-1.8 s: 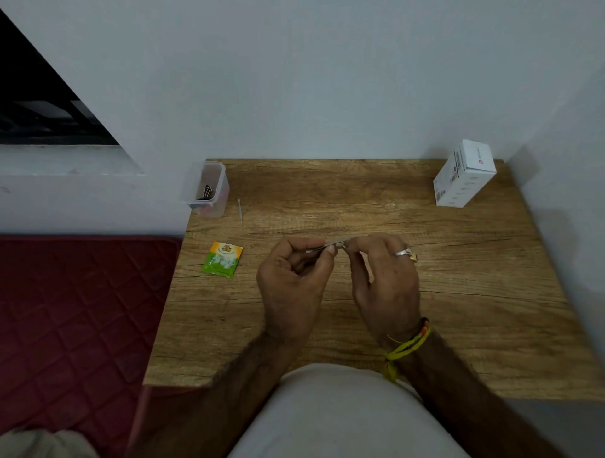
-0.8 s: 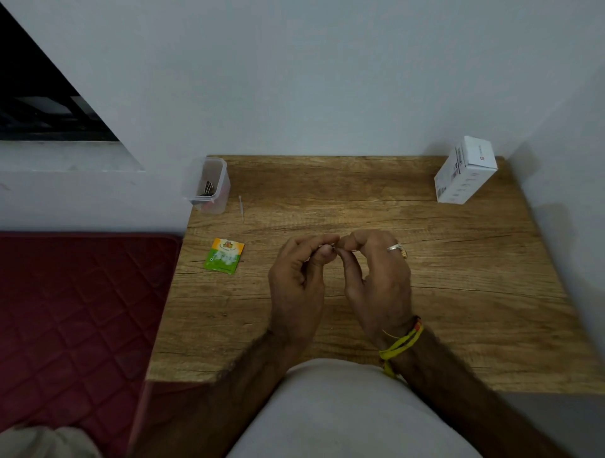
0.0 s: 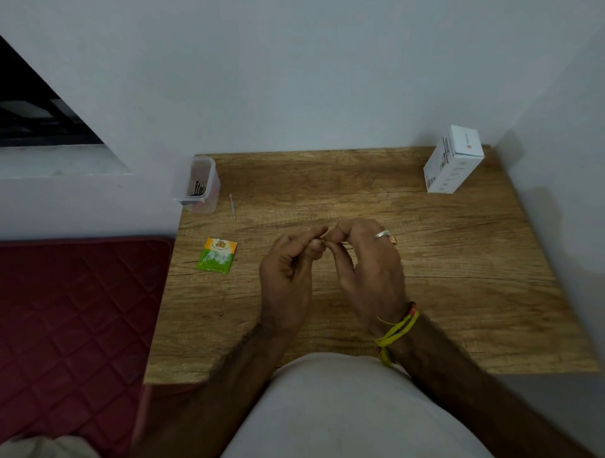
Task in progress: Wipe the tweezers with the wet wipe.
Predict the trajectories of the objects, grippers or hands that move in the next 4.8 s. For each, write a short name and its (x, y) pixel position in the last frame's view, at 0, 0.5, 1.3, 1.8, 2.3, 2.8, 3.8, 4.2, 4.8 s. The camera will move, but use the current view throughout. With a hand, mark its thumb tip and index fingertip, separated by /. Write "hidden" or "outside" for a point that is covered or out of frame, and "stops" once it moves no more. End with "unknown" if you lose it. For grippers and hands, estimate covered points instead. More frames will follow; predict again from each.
metal tweezers: (321, 240) (321, 243) (322, 242) (322, 243) (315, 242) (315, 241) (308, 243) (302, 243) (286, 259)
small white wet wipe: hidden hidden hidden hidden hidden hidden (336, 245) (325, 247) (320, 246)
left hand: (315, 243)/(322, 226) (309, 239)/(318, 226) (302, 237)/(314, 224) (302, 236)/(315, 223) (302, 238)/(313, 223) (307, 240)/(317, 226) (285, 235)/(295, 223) (279, 234)/(291, 222) (271, 255)/(277, 251)
right hand: (332, 240)/(335, 239) (340, 244)/(340, 241) (344, 245)/(346, 240) (344, 244)/(346, 238) (328, 240)/(334, 236) (324, 239)/(333, 231) (340, 245)/(342, 237) (328, 246)/(332, 238) (323, 244)/(318, 238)

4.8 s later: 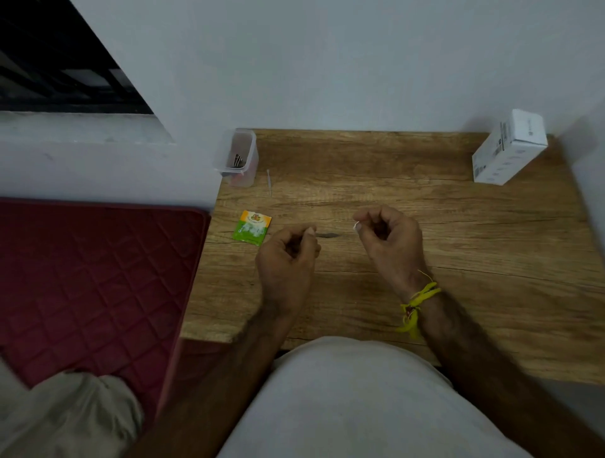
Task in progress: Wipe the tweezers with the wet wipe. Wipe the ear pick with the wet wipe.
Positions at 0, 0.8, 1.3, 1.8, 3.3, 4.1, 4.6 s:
metal tweezers: (321, 235) hidden hidden (230, 163) (230, 163) hidden hidden
thin metal ear pick: (269, 180) (269, 180) (269, 180) (269, 180) (320, 211) (341, 227) (343, 226)
small white wet wipe: (356, 226) (300, 195) (300, 198) (305, 189) (341, 196) (342, 205) (344, 202)
left hand: (307, 230)/(313, 226) (234, 155)/(232, 157) (241, 153)/(235, 155) (263, 176)/(262, 178) (324, 215)/(323, 208) (342, 238)/(347, 222) (343, 236)/(348, 222)
right hand: (359, 225)/(356, 218) (304, 189)/(300, 195) (307, 185)/(304, 190) (306, 192)/(306, 181) (342, 200)/(346, 193) (353, 207)/(350, 203) (355, 203)/(353, 201)

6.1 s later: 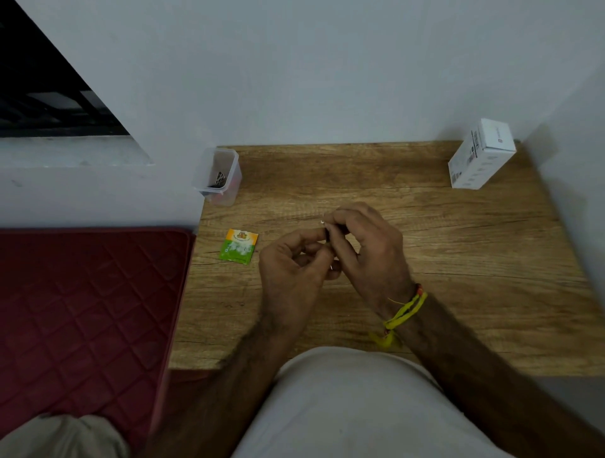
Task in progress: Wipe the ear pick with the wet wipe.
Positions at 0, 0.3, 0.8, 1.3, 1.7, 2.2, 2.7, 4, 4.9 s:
thin metal ear pick: (327, 240) (331, 239) (333, 240) (330, 242) (329, 234) (327, 230) (326, 227) (319, 231) (317, 236)
small white wet wipe: (323, 223) (326, 219) (329, 215) (325, 223) (327, 221) (326, 222) (325, 225) (322, 232) (317, 234)
left hand: (328, 249)/(335, 233) (328, 250)/(336, 233) (331, 254)/(339, 237) (330, 249)/(336, 233) (329, 243)/(335, 228) (330, 239)/(331, 228) (327, 237)/(328, 225) (310, 216)/(309, 225) (307, 219)/(305, 227)
right hand: (337, 222)/(332, 216) (337, 220)/(332, 216) (339, 218)/(336, 213) (337, 224)/(332, 220) (338, 223)/(333, 218) (335, 225)/(330, 221) (336, 227)/(330, 222) (331, 233)/(329, 228) (323, 237)/(322, 232)

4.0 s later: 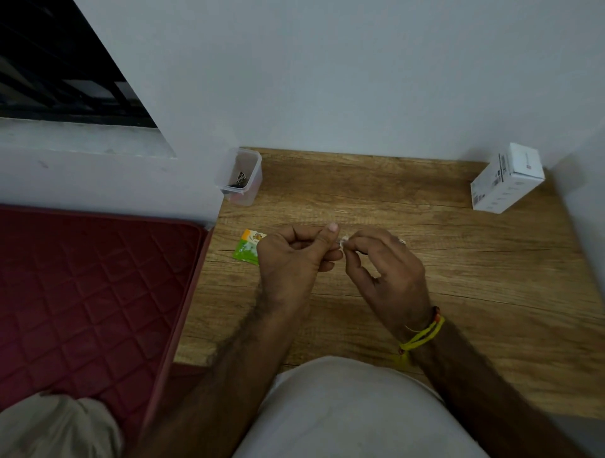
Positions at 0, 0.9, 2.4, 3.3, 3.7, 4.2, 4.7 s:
thin metal ear pick: (340, 242) (338, 247) (337, 246) (334, 246) (327, 246) (328, 237) (323, 235)
left hand: (332, 226)/(330, 234) (329, 228)/(326, 237) (331, 225)/(325, 236) (325, 227)/(322, 235) (320, 225)/(315, 234) (319, 224)/(317, 231) (313, 221)/(310, 229)
right hand: (352, 245)/(350, 240) (344, 248)/(343, 243) (346, 249)/(345, 247) stops

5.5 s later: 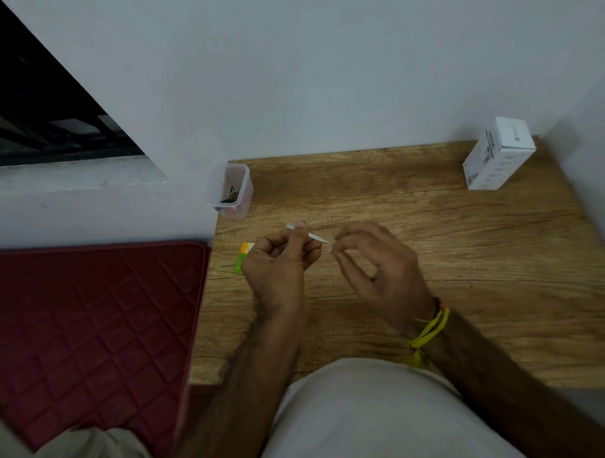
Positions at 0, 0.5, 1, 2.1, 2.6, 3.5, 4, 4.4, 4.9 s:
thin metal ear pick: (311, 235) (331, 241) (340, 244) (340, 248) (344, 245) (348, 242) (341, 240) (337, 246) (330, 243)
small white wet wipe: (332, 248) (347, 244) (373, 207) (342, 230) (344, 231) (348, 228) (341, 228) (338, 237) (332, 247)
left hand: (301, 224)/(300, 233) (324, 240)/(321, 235) (336, 252)/(340, 248) (342, 255)/(346, 243) (349, 252)/(348, 237) (350, 260)/(351, 235) (346, 262)/(342, 235) (344, 265)/(339, 238) (327, 229)/(334, 246)
right hand: (343, 248)/(341, 245) (351, 246)/(349, 243) (375, 210)/(376, 211) (351, 234)/(348, 230) (354, 233)/(350, 229) (356, 232)/(352, 229) (352, 236)/(347, 232) (346, 244)/(342, 239) (343, 251)/(338, 249)

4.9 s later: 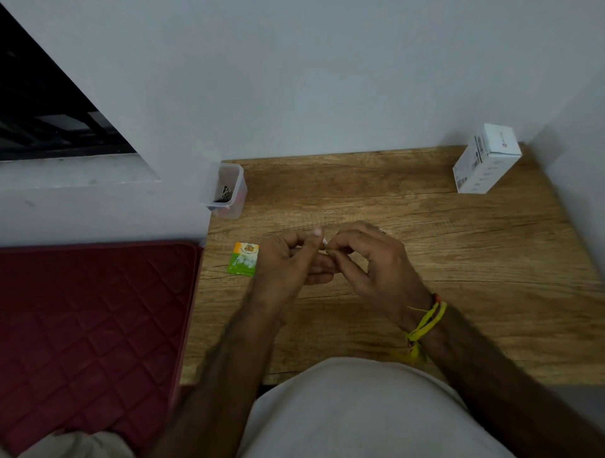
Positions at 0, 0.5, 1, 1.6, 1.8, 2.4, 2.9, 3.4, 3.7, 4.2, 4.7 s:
thin metal ear pick: (324, 244) (321, 240) (324, 236) (319, 235) (316, 235) (316, 231) (318, 239) stops
small white wet wipe: (326, 247) (322, 249) (326, 250) (329, 252) (329, 254) (342, 239) (326, 248) (333, 244) (327, 250) stops
left hand: (321, 230)/(328, 247) (316, 226)/(323, 238) (316, 219)/(324, 232) (309, 219)/(317, 232) (306, 220)/(314, 232) (305, 213)/(314, 222) (310, 221)/(318, 234) (313, 223)/(321, 234) (313, 223)/(320, 236) (313, 227)/(322, 239) (308, 225)/(317, 237)
right hand: (336, 252)/(332, 249) (333, 254)/(329, 251) (332, 255)/(329, 253) (335, 257)/(333, 256) (334, 257)/(333, 257) (345, 244)/(343, 243) (332, 250)/(330, 252) (337, 246)/(336, 239) (337, 252)/(335, 254) (329, 247)/(325, 245) (330, 254)/(328, 254)

